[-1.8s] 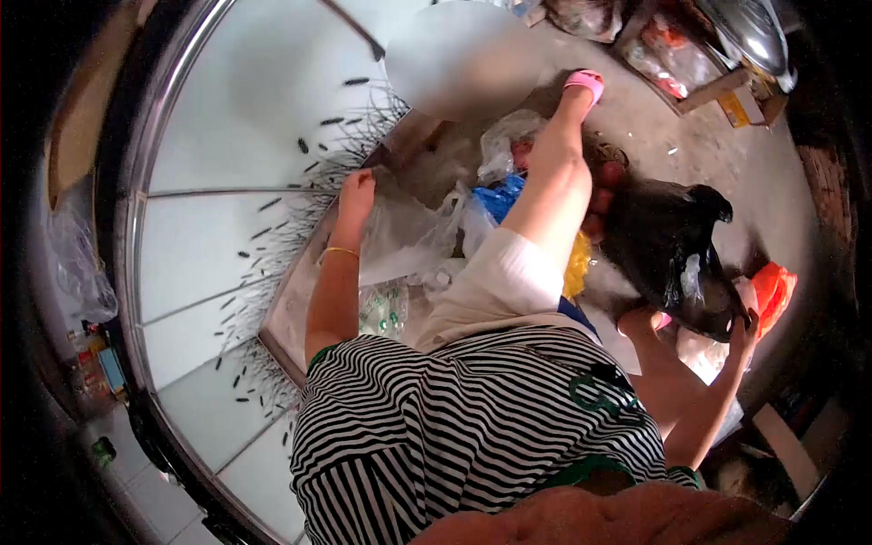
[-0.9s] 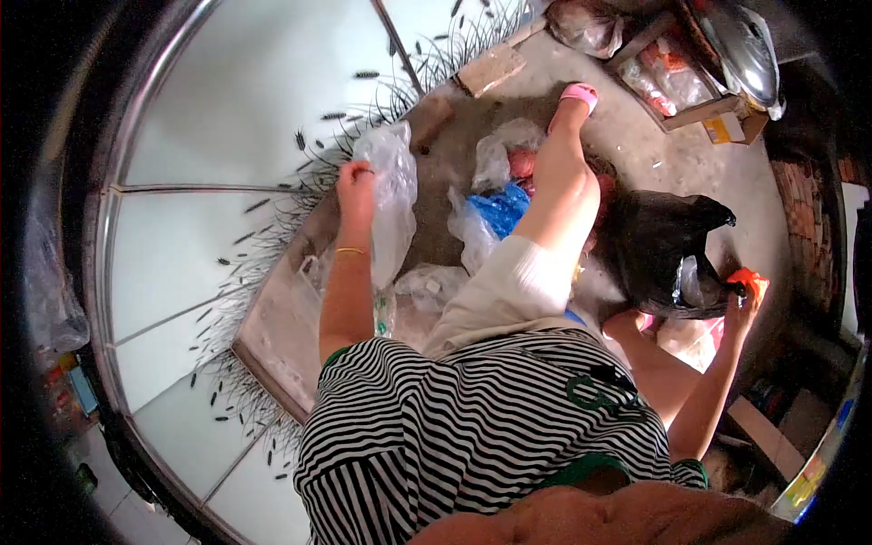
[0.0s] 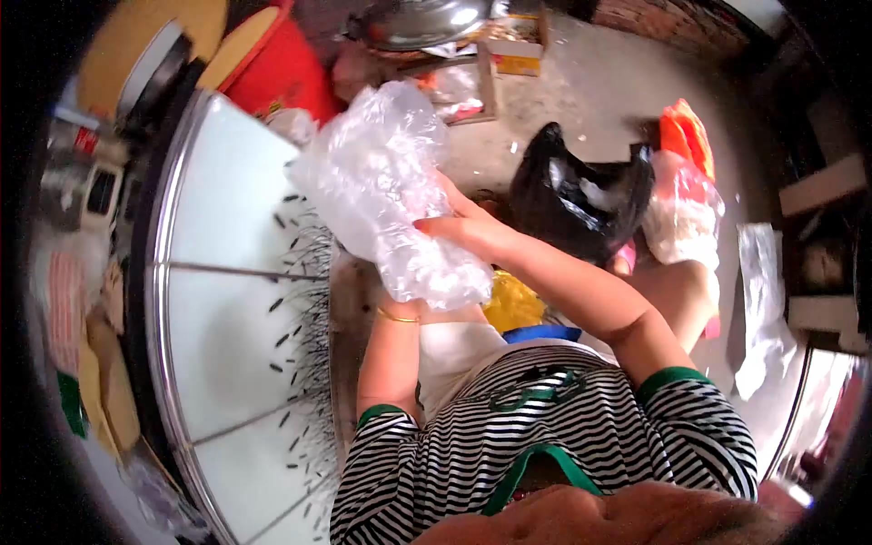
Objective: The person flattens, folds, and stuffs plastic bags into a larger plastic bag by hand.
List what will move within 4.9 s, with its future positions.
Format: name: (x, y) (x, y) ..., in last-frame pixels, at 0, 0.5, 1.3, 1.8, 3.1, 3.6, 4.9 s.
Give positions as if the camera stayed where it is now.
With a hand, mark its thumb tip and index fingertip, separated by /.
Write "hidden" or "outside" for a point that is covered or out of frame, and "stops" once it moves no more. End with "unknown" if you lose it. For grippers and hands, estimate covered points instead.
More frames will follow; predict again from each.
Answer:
black plastic bag: (579, 198) (579, 198) (595, 199) (596, 209) (583, 191) (581, 187) (598, 191)
large translucent white plastic bag: (388, 191) (528, 228) (568, 201) (584, 203) (591, 194) stops
clear plastic bag with green print: (379, 429) (379, 429) (379, 429) (379, 429) (379, 429) (379, 429) (323, 244)
left hand: (413, 206)/(418, 188) (501, 191)/(499, 177) (551, 149)/(544, 146) (546, 151)/(551, 155) (388, 366)/(390, 361) (409, 365)/(411, 363) (271, 267)/(266, 240)
right hand: (425, 219)/(421, 174) (522, 200)/(513, 182) (561, 194)/(552, 172) (539, 219)/(531, 207) (590, 224)/(581, 215) (556, 234)/(550, 225) (369, 276)/(349, 223)

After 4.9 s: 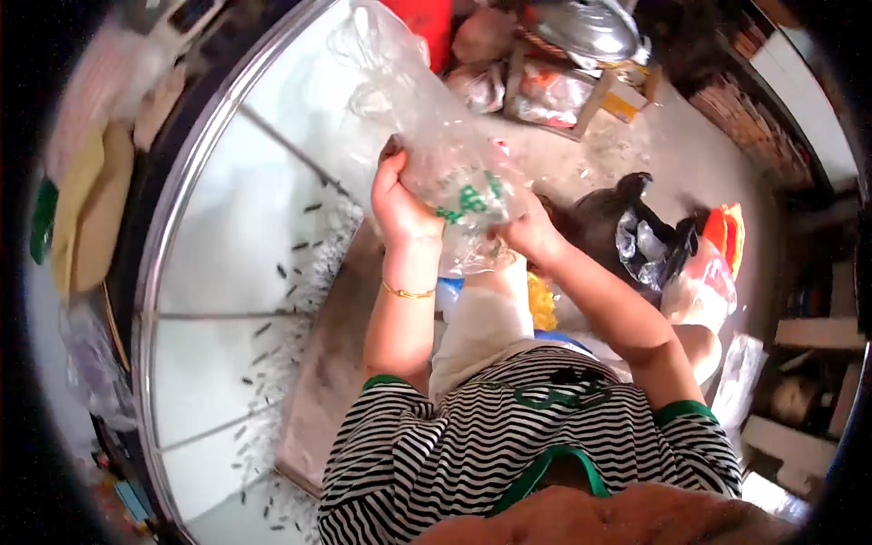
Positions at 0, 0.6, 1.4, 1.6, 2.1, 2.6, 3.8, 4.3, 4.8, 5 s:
black plastic bag: (627, 238) (627, 238) (627, 238) (607, 258) (591, 231) (596, 230) (626, 245) (637, 240) (663, 245) (663, 245)
clear plastic bag with green print: (436, 163) (670, 208) (661, 214) (663, 193) (660, 251) hidden (671, 236) stops
yellow plastic bag: (541, 300) (541, 300) (541, 300) (541, 300) (541, 300) (541, 300) (540, 310) (569, 281) (607, 233) (642, 216)
left hand: (399, 152)/(401, 125) (650, 230)/(656, 187) (665, 211)/(664, 194) (669, 190)/(668, 167) (652, 247)/(662, 241) (679, 258)/(680, 246) (528, 315)/(530, 311) (572, 255)/(573, 245) (593, 177)/(598, 166) (625, 175)/(629, 165)
right hand: (485, 213)/(492, 156) (700, 191)/(699, 182) (680, 247)/(683, 214) (699, 226)/(701, 214) (703, 238)/(706, 228) (696, 243)/(698, 226) (708, 241)/(711, 229) (705, 238)/(711, 227) (698, 238)/(715, 224) (684, 240)/(661, 221)

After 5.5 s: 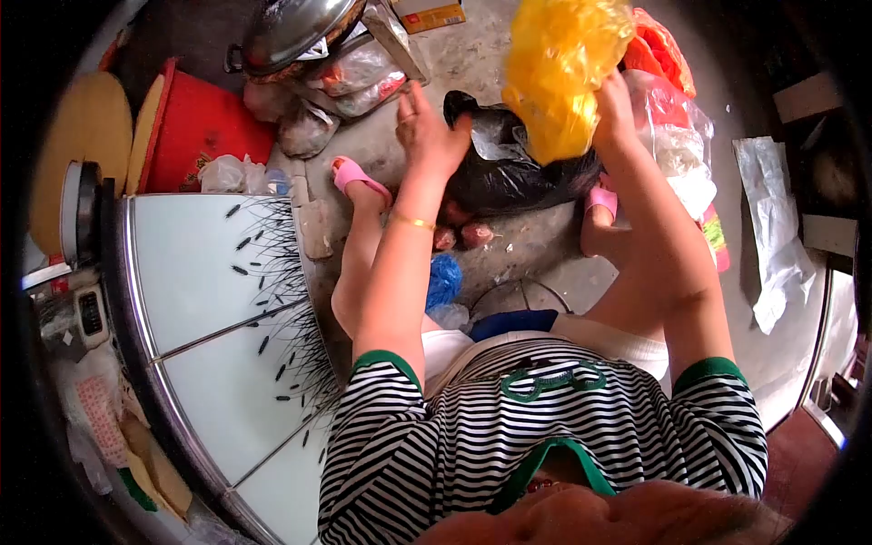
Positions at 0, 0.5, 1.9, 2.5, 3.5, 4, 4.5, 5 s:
black plastic bag: (518, 166) (510, 119) (448, 154) (599, 404) stops
yellow plastic bag: (563, 71) (494, 145) (498, 124) stops
blue plastic bag: (443, 281) (443, 281) (415, 277) (426, 238) (421, 265) (340, 215) (374, 152) (383, 137)
left hand: (460, 114)/(411, 84) (469, 110)/(475, 106) (460, 281)/(450, 270) (385, 210)/(390, 204) (416, 243)/(393, 204) (251, 219)/(271, 195) (214, 200)/(226, 183) (237, 178)/(200, 144)
right hand: (576, 66)/(572, 45) (479, 137)/(472, 134) (484, 161)/(473, 150) (487, 206)/(467, 173) (449, 168)/(430, 166) (539, 108)/(510, 77) (567, 47)/(553, 40) outside

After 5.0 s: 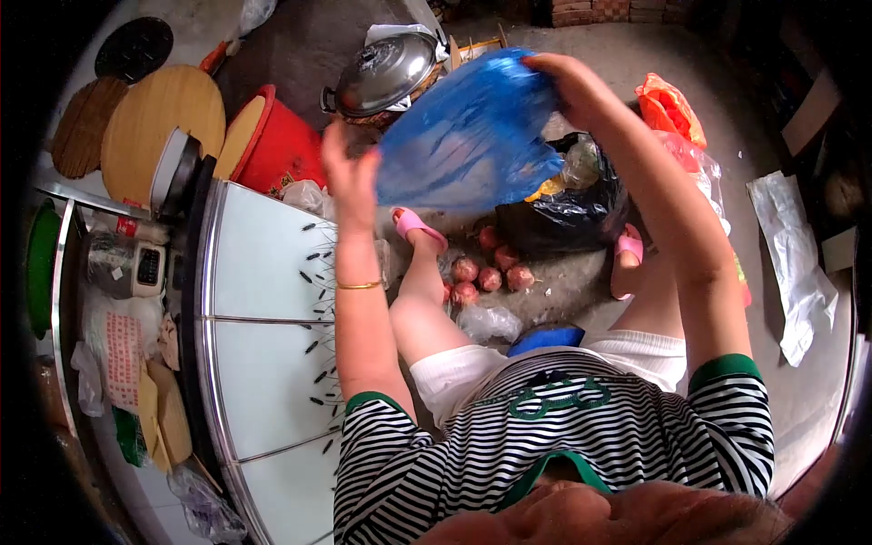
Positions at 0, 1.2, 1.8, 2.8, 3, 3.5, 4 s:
black plastic bag: (570, 204) (570, 204) (570, 204) (547, 177) (567, 198) (563, 200) (535, 177)
blue plastic bag: (466, 136) (444, 167) (460, 138) (524, 176) (538, 191) (531, 180) (531, 180)
small translucent plastic bag: (488, 323) (488, 323) (488, 323) (488, 323) (488, 323) (486, 307) (471, 232)
left hand: (371, 150)/(343, 128) (342, 144)/(348, 128) (375, 138)/(395, 130) (508, 173)/(512, 170) (500, 159)/(505, 156) (491, 316)/(486, 319) (455, 242)/(453, 244)
right hand: (521, 60)/(515, 69) (508, 137)/(499, 127) (537, 94)/(530, 87) (542, 204)/(535, 199) (545, 218)/(542, 215) (544, 217)/(536, 207) (530, 169)/(526, 152)

